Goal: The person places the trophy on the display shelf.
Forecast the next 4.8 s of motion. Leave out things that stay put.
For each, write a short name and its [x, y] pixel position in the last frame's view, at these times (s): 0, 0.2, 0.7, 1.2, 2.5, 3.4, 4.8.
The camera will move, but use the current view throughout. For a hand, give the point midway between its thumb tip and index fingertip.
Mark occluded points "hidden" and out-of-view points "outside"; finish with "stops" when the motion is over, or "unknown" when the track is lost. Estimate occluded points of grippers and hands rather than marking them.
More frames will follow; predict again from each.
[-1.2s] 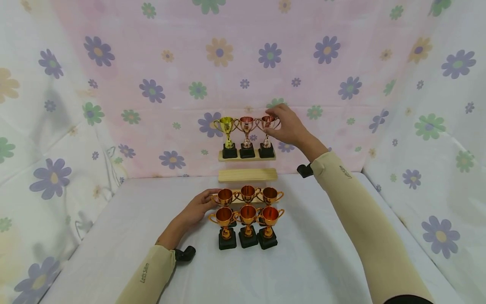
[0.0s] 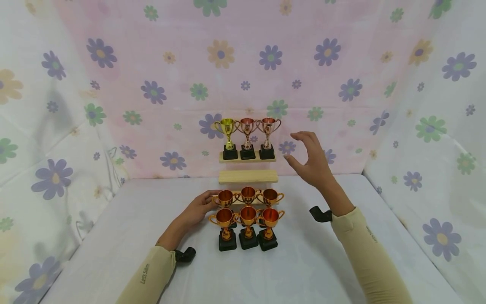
small bronze trophy with black base: [269, 205] [269, 205] [269, 205] [269, 205] [269, 204] [272, 203] [270, 181]
right hand: [282, 146] [280, 156] [274, 176] [265, 191] [261, 198] [263, 195] [262, 172]

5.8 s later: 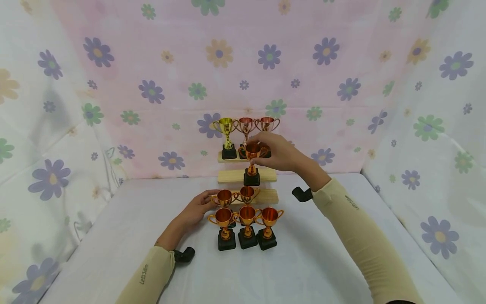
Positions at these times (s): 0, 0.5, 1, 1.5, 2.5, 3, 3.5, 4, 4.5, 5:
small bronze trophy with black base: [252, 163] [240, 162] [233, 162] [230, 160] stops
right hand: [244, 153] [232, 151] [223, 151] [221, 149] [219, 148] [220, 145] [231, 145] [244, 153] [259, 175] [263, 202]

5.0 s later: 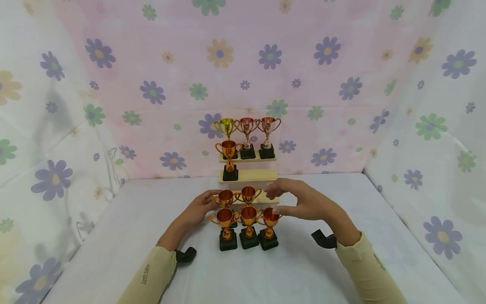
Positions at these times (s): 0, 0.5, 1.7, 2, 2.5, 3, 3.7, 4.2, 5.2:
small bronze trophy with black base: [270, 229] [269, 229] [274, 222] [276, 218] [279, 208] [279, 197] [272, 172] [264, 162] [254, 161]
right hand: [264, 202] [262, 218] [266, 212] [269, 207] [272, 198] [273, 185] [266, 160] [259, 150] [246, 149]

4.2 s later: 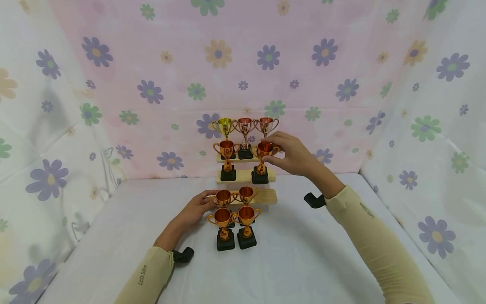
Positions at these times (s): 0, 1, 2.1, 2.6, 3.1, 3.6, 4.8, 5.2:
small bronze trophy with black base: [262, 162] [252, 162] [247, 160] stops
right hand: [257, 151] [244, 150] [240, 147] [240, 146] [244, 143] [253, 151] [250, 195] [241, 210]

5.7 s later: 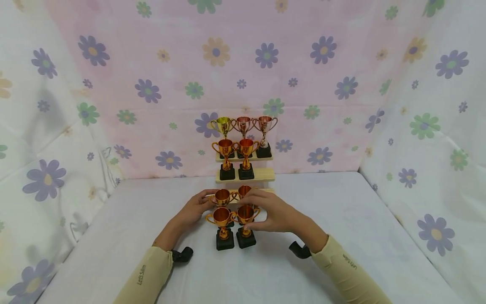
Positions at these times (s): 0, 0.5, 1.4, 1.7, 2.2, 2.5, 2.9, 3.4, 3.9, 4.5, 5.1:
small bronze trophy with black base: [246, 226] [246, 226] [249, 224] [251, 223] [256, 217] [259, 214] [264, 207] [270, 197] [274, 186] [274, 170] [272, 162]
right hand: [235, 217] [235, 217] [238, 215] [241, 212] [247, 205] [250, 201] [255, 195] [262, 185] [267, 174] [268, 158] [265, 150]

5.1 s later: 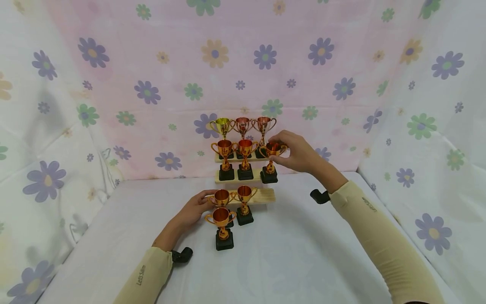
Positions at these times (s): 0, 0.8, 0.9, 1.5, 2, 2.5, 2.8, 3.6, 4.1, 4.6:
right hand: [264, 151] [260, 148] [259, 148] [258, 146] [257, 146] [260, 143] [264, 145] [263, 158] [249, 171] [238, 187]

